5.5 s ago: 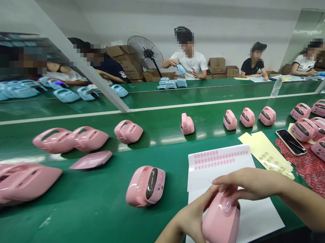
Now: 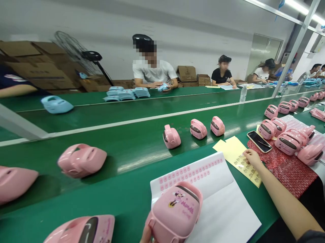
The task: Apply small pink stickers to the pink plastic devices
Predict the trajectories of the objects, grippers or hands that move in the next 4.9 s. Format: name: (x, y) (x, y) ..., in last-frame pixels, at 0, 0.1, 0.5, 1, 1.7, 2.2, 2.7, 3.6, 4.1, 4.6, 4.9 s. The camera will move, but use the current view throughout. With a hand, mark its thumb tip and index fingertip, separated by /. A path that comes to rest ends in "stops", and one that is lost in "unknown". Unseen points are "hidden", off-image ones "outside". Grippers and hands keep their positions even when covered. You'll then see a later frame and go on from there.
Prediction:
pink plastic device with handle: hidden (177, 212) (178, 213) (185, 204) (182, 206) (170, 217) (155, 221) (155, 224) (156, 222) (182, 233) (188, 231)
right hand: (241, 152)/(241, 154) (240, 151)/(241, 152) (241, 153)/(243, 157) (193, 198)/(197, 200) (195, 196)/(195, 200) (189, 173)/(178, 169) (185, 181)/(189, 171) (181, 205)/(181, 197) (186, 219)/(171, 203) (192, 203)/(180, 180) (195, 213)/(171, 192)

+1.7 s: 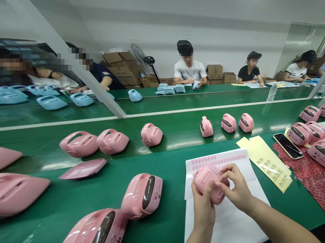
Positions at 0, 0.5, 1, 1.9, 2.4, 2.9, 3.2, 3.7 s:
pink plastic device with handle: (210, 184) (199, 191) (190, 189) (192, 190) (192, 190) (212, 203) (216, 205) (215, 203)
left hand: (208, 176)/(199, 169) (186, 191)/(188, 178) (174, 194)/(184, 175) (181, 194)/(193, 170) (181, 194)/(192, 173) (213, 227)/(197, 178) (212, 229)/(204, 180) (211, 227)/(202, 182)
right hand: (220, 180)/(220, 183) (213, 160)/(205, 155) (212, 166)/(214, 158) (209, 183)/(210, 177) (213, 195)/(204, 178) (219, 184)/(210, 162) (220, 193)/(203, 170) (219, 192)/(204, 173)

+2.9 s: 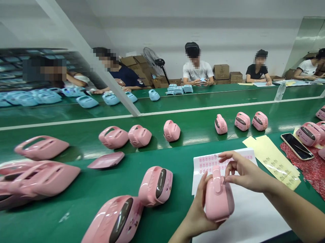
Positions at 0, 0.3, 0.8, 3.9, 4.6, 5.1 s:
pink plastic device with handle: (219, 196) (223, 198) (223, 195) (215, 124) stops
pink plastic device with handle: (260, 121) (260, 121) (260, 121) (236, 178) (226, 179) (216, 179)
left hand: (220, 220)/(204, 173) (218, 221)/(211, 175) (217, 219)/(209, 177) unknown
right hand: (225, 179)/(217, 158) (227, 188)/(210, 165) (225, 187)/(211, 167) (243, 167)/(244, 160) (267, 155)/(268, 157) (259, 154)/(260, 159)

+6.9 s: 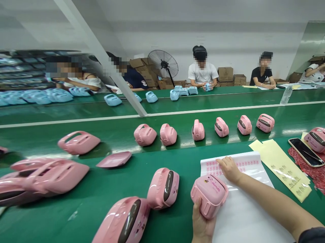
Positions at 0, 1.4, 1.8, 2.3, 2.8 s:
pink plastic device with handle: (209, 194) (209, 190) (221, 194) (234, 205) (233, 205)
left hand: (200, 196)/(196, 182) (200, 192)/(208, 172) (220, 209)/(205, 174) (225, 228)/(218, 184) (229, 228)/(222, 183)
right hand: (221, 164)/(215, 162) (230, 192)/(229, 173) (240, 175)/(236, 157) (239, 197)/(224, 173) (239, 196)/(221, 173)

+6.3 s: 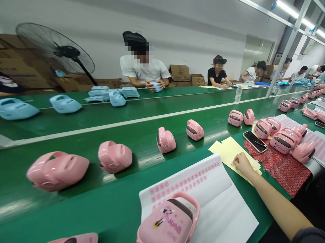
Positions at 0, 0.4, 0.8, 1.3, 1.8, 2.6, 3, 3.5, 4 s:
pink plastic device with handle: hidden (170, 229) (182, 216) (178, 216) (161, 242) outside outside outside (147, 242)
right hand: (234, 162)/(234, 163) (230, 162)/(233, 166) (187, 208)/(195, 208) (190, 205)/(193, 208) (178, 185)/(167, 176) (172, 193)/(167, 188) (161, 228)/(176, 202) (166, 223)/(180, 200) (180, 218)/(175, 202)

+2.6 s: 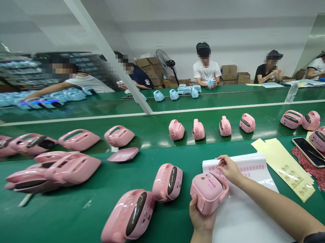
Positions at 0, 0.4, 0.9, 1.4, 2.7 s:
pink plastic device with handle: (209, 192) (205, 185) (209, 185) (209, 185) (231, 200)
left hand: (197, 196)/(197, 177) (193, 188)/(202, 174) (195, 188)/(205, 171) (196, 188)/(206, 172) (225, 221)/(220, 180)
right hand: (219, 165)/(216, 160) (219, 181)/(225, 171) (219, 180)/(227, 171) (228, 182)/(228, 169) (237, 193)/(224, 167)

